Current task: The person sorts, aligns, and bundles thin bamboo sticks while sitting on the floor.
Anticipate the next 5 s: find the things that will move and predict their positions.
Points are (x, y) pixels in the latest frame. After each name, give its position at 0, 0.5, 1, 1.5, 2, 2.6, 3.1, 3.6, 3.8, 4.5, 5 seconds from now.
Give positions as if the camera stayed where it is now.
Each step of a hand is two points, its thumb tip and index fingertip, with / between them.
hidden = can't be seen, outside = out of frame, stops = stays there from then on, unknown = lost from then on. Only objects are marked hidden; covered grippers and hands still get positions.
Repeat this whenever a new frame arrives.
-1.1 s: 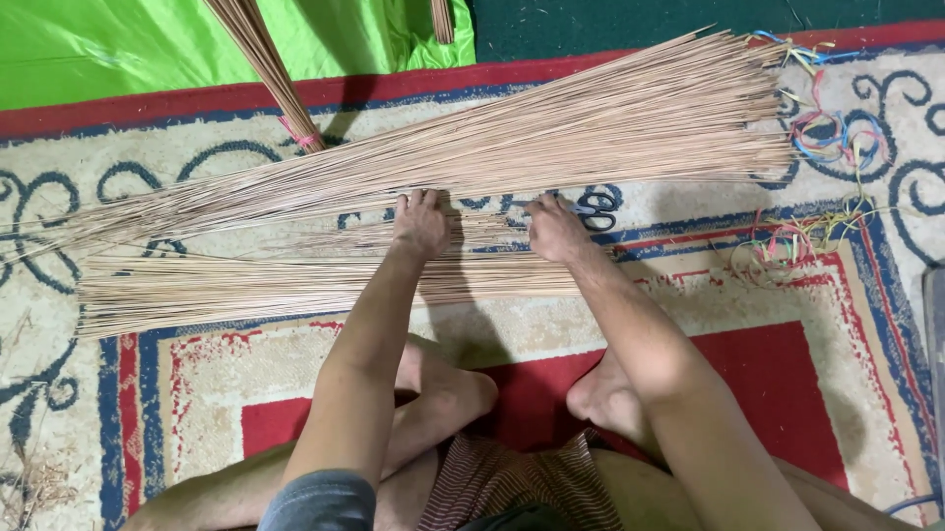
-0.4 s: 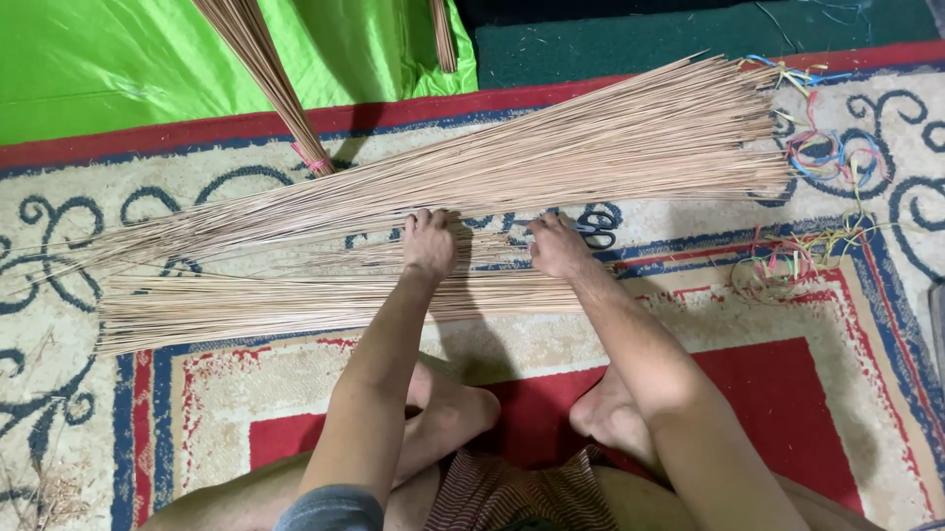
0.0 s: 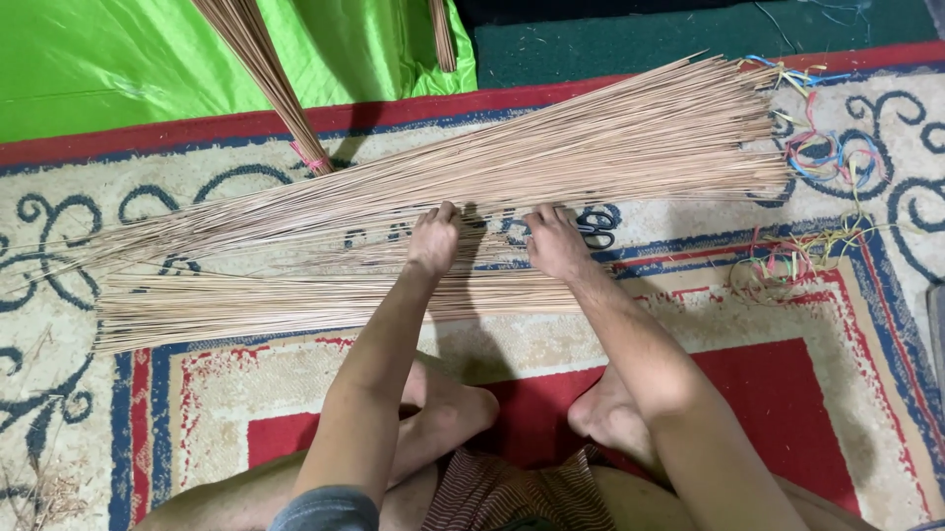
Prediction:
flat bundle of trimmed bamboo sticks: (347, 302) (347, 302) (365, 298) (370, 306) (364, 299) stops
left hand: (449, 232)/(455, 224) (442, 255)/(453, 241) (470, 277)/(477, 275) (496, 287)/(493, 283) (434, 258)/(430, 252) (474, 272)/(474, 270) (478, 271)/(477, 269) (475, 278)/(473, 274) (475, 279)/(472, 275) (473, 280)/(472, 275) (464, 265)/(467, 263)
right hand: (529, 241)/(526, 219) (521, 242)/(522, 237) (519, 273)/(518, 270) (528, 279)/(528, 277) (580, 263)/(580, 256) (594, 264)/(594, 264) (620, 270)/(618, 267) (607, 275)/(611, 274) (607, 276)/(612, 275) (609, 277)/(612, 271) (623, 254)/(622, 240)

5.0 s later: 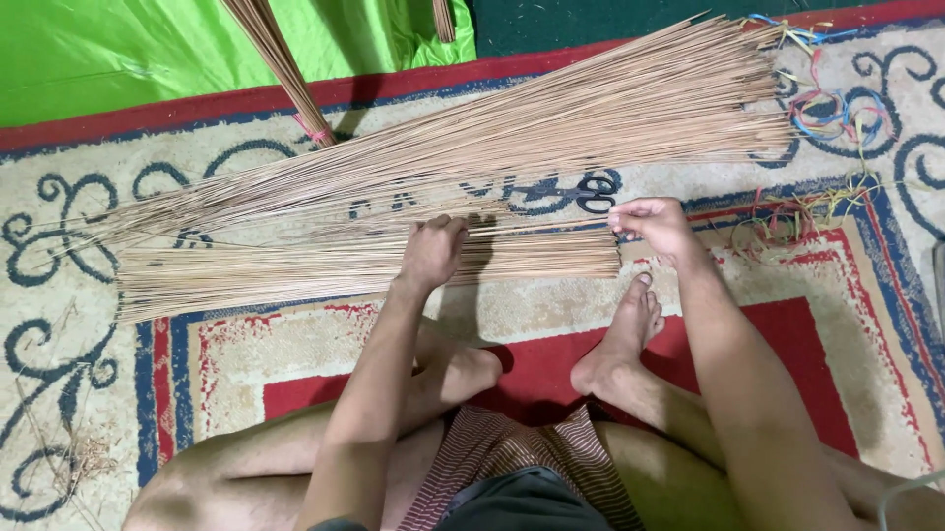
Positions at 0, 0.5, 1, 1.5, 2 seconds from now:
small bunch of thin bamboo sticks: (376, 240) (365, 269) (362, 280) stops
left hand: (461, 237)/(464, 235) (462, 247)/(460, 253) (462, 254)/(463, 261) stops
right hand: (616, 223)/(615, 209) (604, 200)/(609, 185) (600, 206)/(607, 190) (605, 206)/(609, 194) (599, 212)/(607, 198)

